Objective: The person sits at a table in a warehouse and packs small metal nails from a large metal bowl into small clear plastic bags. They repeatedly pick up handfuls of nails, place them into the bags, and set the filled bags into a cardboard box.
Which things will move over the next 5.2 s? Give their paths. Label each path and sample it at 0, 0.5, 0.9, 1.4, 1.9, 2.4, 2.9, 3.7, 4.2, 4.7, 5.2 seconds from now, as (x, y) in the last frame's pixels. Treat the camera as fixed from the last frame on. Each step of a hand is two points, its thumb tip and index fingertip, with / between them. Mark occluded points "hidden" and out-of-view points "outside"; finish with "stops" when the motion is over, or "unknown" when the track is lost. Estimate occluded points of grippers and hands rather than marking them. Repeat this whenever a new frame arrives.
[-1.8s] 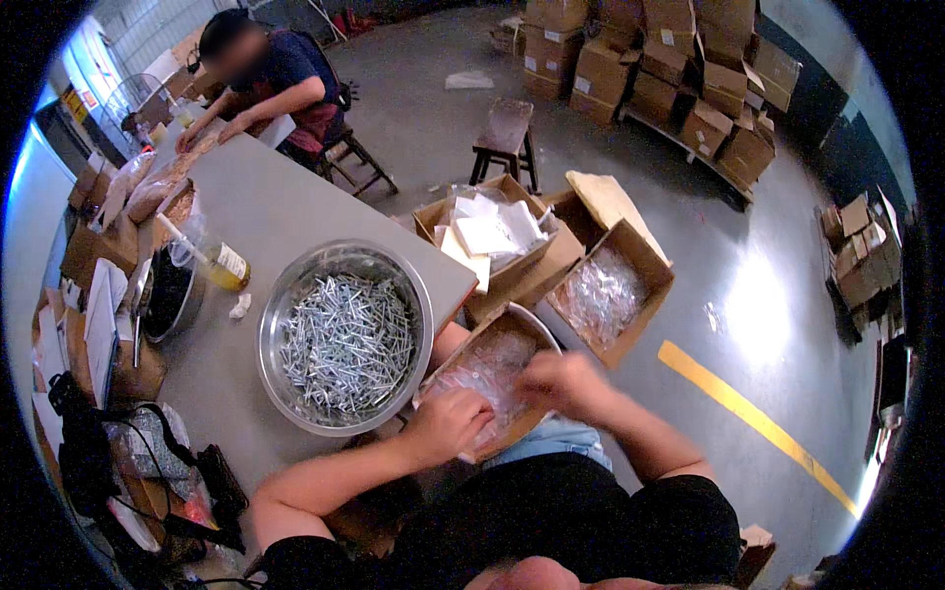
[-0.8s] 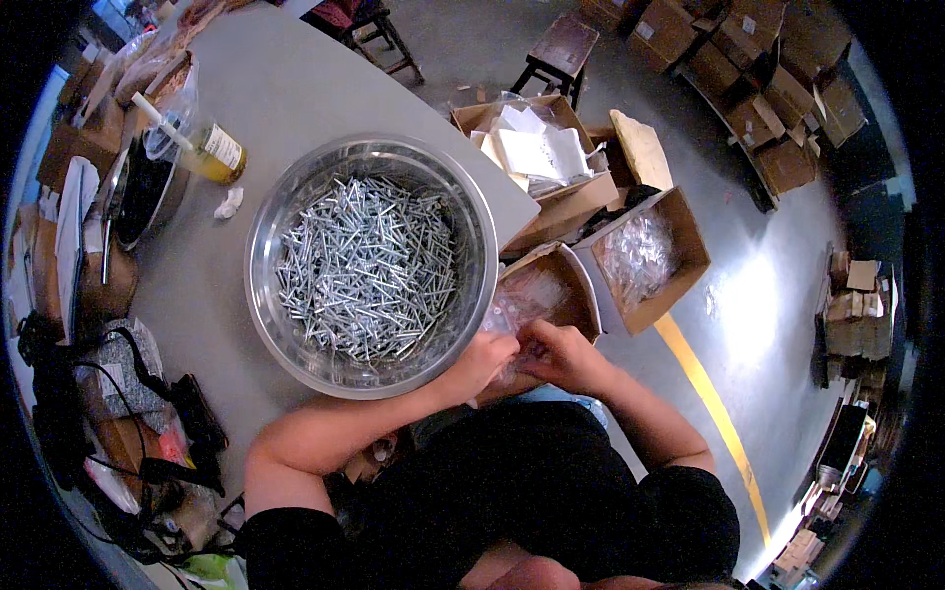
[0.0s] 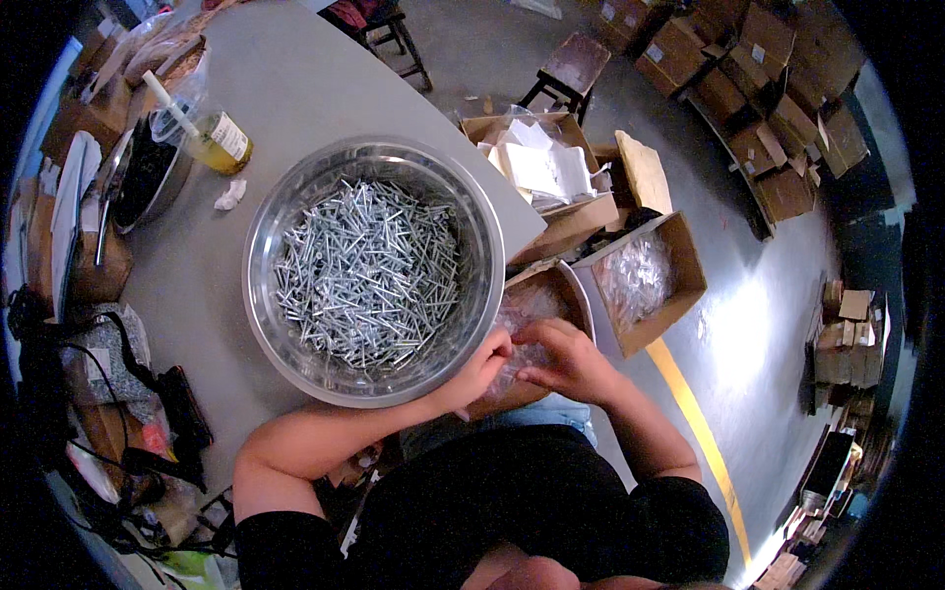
small clear plastic bag: (514, 363) (518, 353) (520, 356) (523, 359) (525, 362) (528, 365) (528, 371) (514, 373) (511, 364) (525, 374) (615, 306)
pinch of silver nails: hidden hidden hidden (443, 353) (453, 327) (442, 336) (465, 337) hidden hidden hidden hidden
left hand: (499, 360)/(504, 352) (518, 375)/(515, 366) (547, 374)/(552, 357) (547, 359)/(550, 350) (544, 346)/(541, 337) (539, 353)/(548, 336) (543, 360)/(538, 354) (538, 400)/(536, 366) (537, 375)/(531, 330) (516, 357)/(519, 349) (493, 402)/(490, 393)
right hand: (521, 376)/(525, 341) (527, 368)/(527, 344) (453, 392)/(429, 329) (483, 377)/(464, 356) (493, 332)/(468, 324) (462, 344)/(442, 325) (494, 325)/(478, 316) (523, 381)/(513, 359) (530, 368)/(534, 358) (539, 354)/(539, 348) (604, 303)/(612, 293)

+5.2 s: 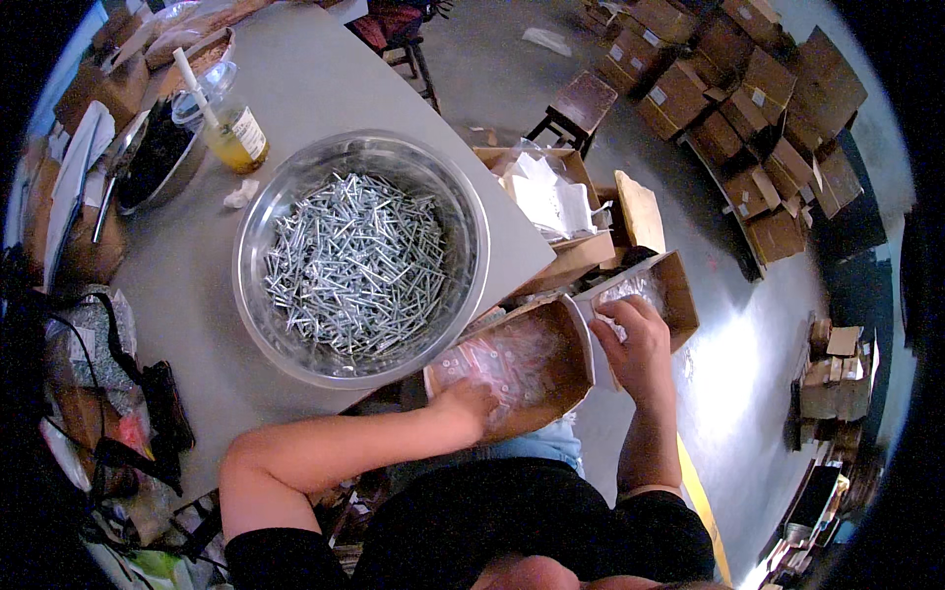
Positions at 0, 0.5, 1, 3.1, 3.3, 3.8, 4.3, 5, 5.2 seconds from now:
small clear plastic bag: hidden (519, 400) (530, 389) (505, 402) (499, 404) (510, 400) (503, 393) (501, 381) (513, 393)
pinch of silver nails: hidden hidden (435, 354) hidden hidden (536, 391) hidden hidden hidden
left hand: (481, 427)/(478, 418) (519, 414)/(519, 410) (511, 397)/(508, 391) (521, 376)/(513, 374) (514, 388)/(503, 389) (516, 398)/(509, 388) (525, 408)/(520, 377) (535, 391)/(523, 350) (512, 371)/(513, 357)
right hand: (601, 323)/(609, 312) (420, 388)/(410, 319) (455, 361)/(436, 341) (530, 402)/(523, 397) (526, 417)/(517, 411) (550, 396)/(544, 388) (526, 393)/(517, 381) (524, 387)/(529, 373) (529, 374)/(536, 363)

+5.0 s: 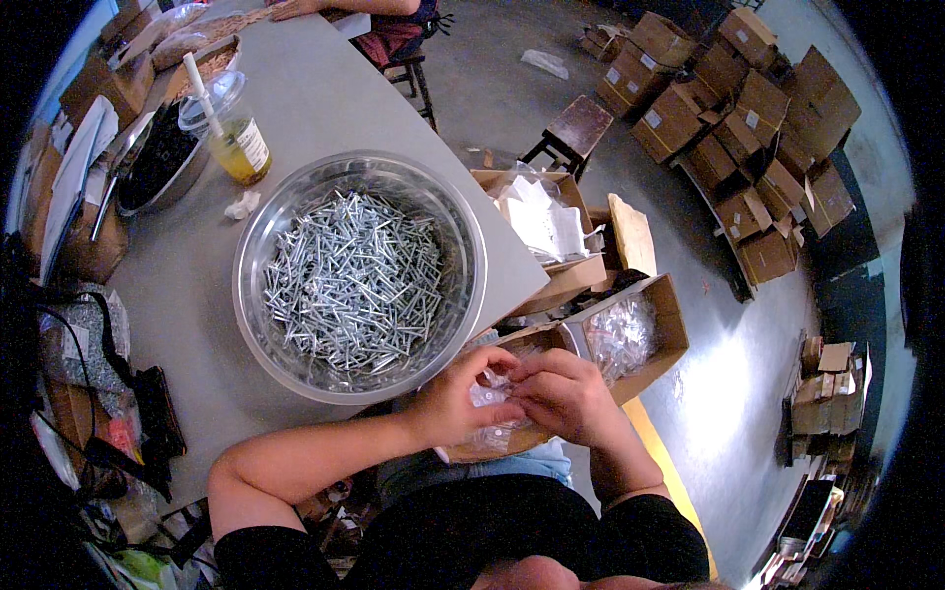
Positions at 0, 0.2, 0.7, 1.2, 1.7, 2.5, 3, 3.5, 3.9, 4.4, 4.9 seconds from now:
small clear plastic bag: (493, 401) (504, 412) (618, 331) hidden hidden hidden hidden hidden hidden hidden hidden
small clear plastic bag: hidden hidden hidden hidden (508, 421) (524, 405) (510, 409) (503, 409) (502, 422) (508, 409) (495, 411)
pinch of silver nails: hidden hidden hidden hidden hidden (441, 325) (549, 394) (543, 390) (538, 386) (531, 382) hidden
left hand: (526, 411)/(514, 371) (503, 392)/(504, 378) (479, 465)/(479, 447) (494, 456)/(502, 454) (505, 425)/(516, 412) (521, 427)/(520, 420) (515, 392)/(512, 387) (505, 392)/(505, 385) (514, 409)/(497, 408) (511, 409)/(499, 401) (518, 421)/(509, 400)
right hand: (516, 407)/(520, 393) (520, 394)/(527, 384) (620, 344)/(626, 335) (511, 357)/(509, 329) (436, 381)/(429, 354) (452, 341)/(444, 329) (553, 389)/(541, 352) (514, 403)/(513, 399) (516, 415)/(515, 411) (546, 386)/(540, 374) (517, 417)/(511, 404)

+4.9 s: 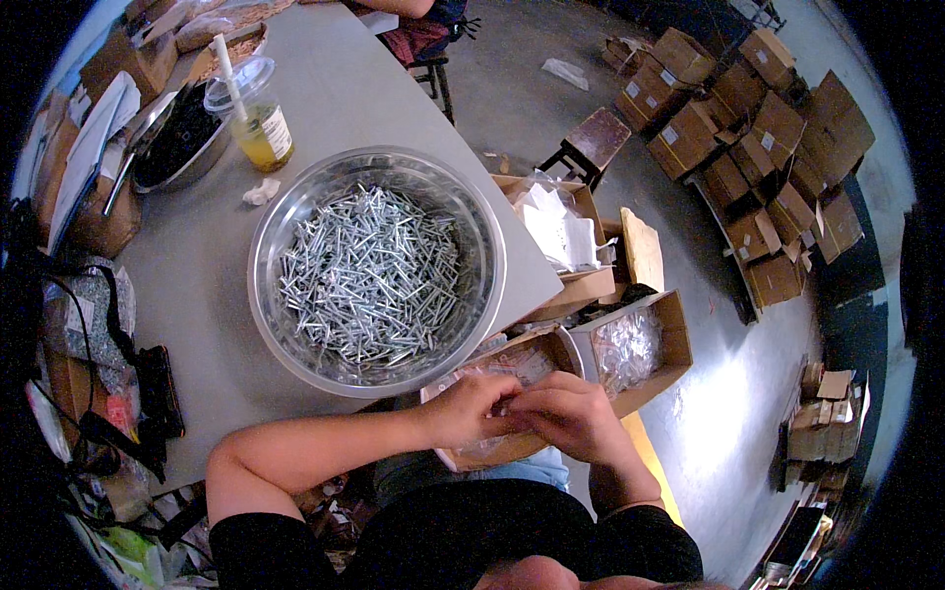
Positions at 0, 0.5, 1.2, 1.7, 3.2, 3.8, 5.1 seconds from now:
left hand: (523, 425)/(515, 404) (520, 452)/(517, 418) (513, 401)/(510, 393) (513, 397)/(508, 393) (507, 407)/(510, 384) (520, 399)/(525, 380) (530, 424)/(520, 412)
right hand: (523, 421)/(518, 408) (516, 434)/(506, 412) (528, 403)/(533, 395) (524, 404)/(530, 399) (522, 401)/(516, 384) (446, 385)/(428, 340) (432, 356)/(424, 339)

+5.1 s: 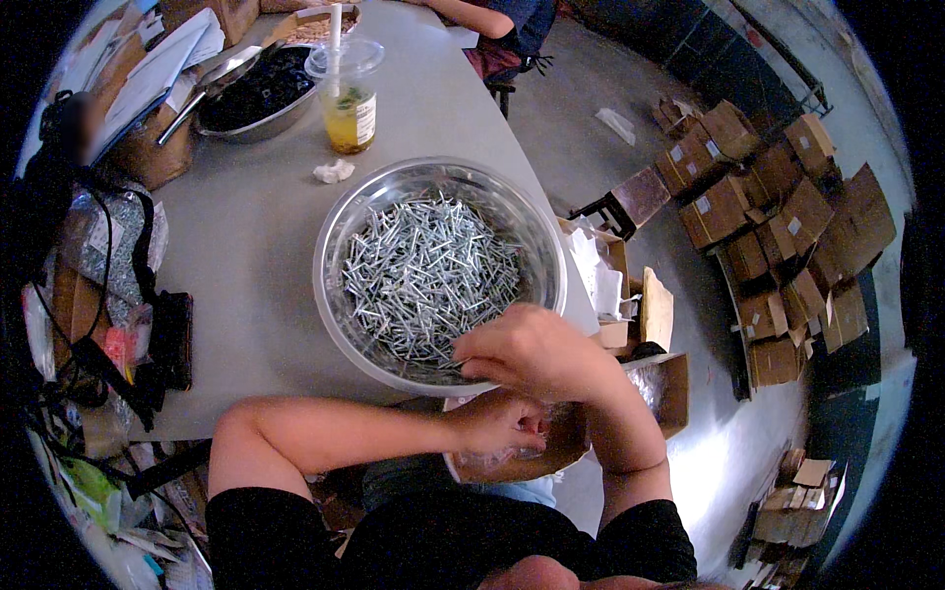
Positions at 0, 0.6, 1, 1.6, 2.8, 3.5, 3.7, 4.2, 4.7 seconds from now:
small clear plastic bag: (529, 437) (530, 424) (531, 419) (540, 421) hidden hidden hidden hidden hidden
small clear plastic bag: hidden hidden hidden hidden (519, 438) (526, 421) (527, 435) (523, 442) (539, 441)
pinch of silver nails: (458, 364) (493, 383) (532, 411) hidden hidden hidden hidden hidden hidden
left hand: (541, 451)/(531, 438) (547, 441)/(538, 421) (553, 447)/(556, 418) (551, 453)/(546, 416) (516, 433)/(523, 419) (528, 425)/(524, 401) (530, 423)/(525, 415) (536, 423)/(544, 413) (546, 421)/(544, 414)
right hand: (477, 369)/(471, 352) (518, 392)/(506, 377) (550, 414)/(547, 398) (554, 437)/(552, 415) (591, 423)/(596, 414) (541, 427)/(550, 422) (545, 422)/(551, 416) (480, 398)/(481, 346) (499, 397)/(499, 374)

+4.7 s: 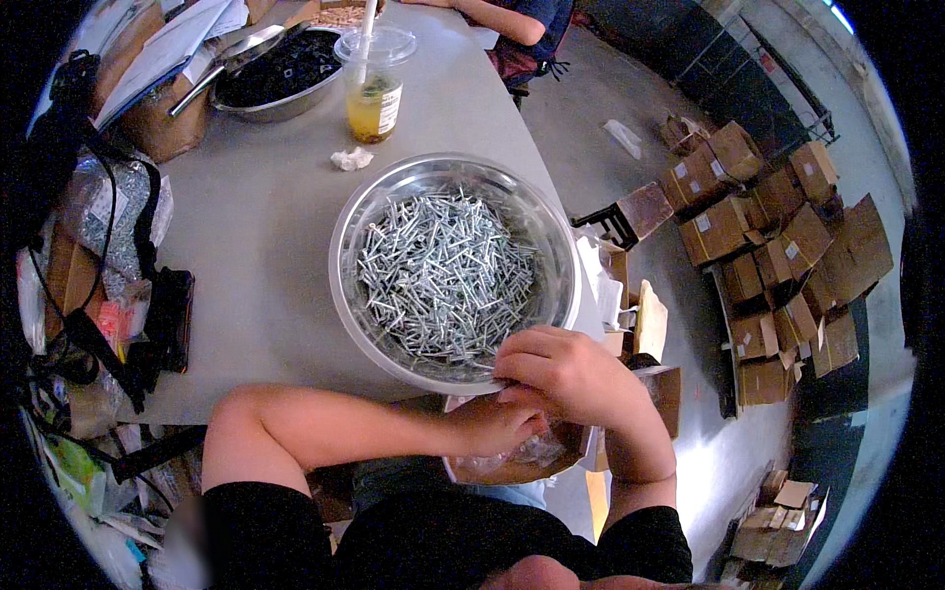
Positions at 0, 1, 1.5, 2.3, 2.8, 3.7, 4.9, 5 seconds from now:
small clear plastic bag: (537, 444) (527, 446) (534, 425) (540, 431) (624, 397) hidden hidden hidden
pinch of silver nails: (492, 375) (483, 378) (538, 419) hidden hidden hidden hidden hidden
left hand: (545, 425)/(543, 417) (550, 440)/(544, 428) (557, 453)/(544, 430) (549, 417)/(546, 407) (519, 430)/(514, 425) (529, 435)/(531, 425) (546, 425)/(550, 414) (548, 432)/(545, 425)
right hand: (510, 397)/(511, 375) (500, 404)/(483, 367) (563, 417)/(558, 410) (559, 424)/(566, 413) (614, 419)/(621, 415) (526, 437)/(525, 430) (510, 401)/(507, 385) (523, 399)/(519, 388)

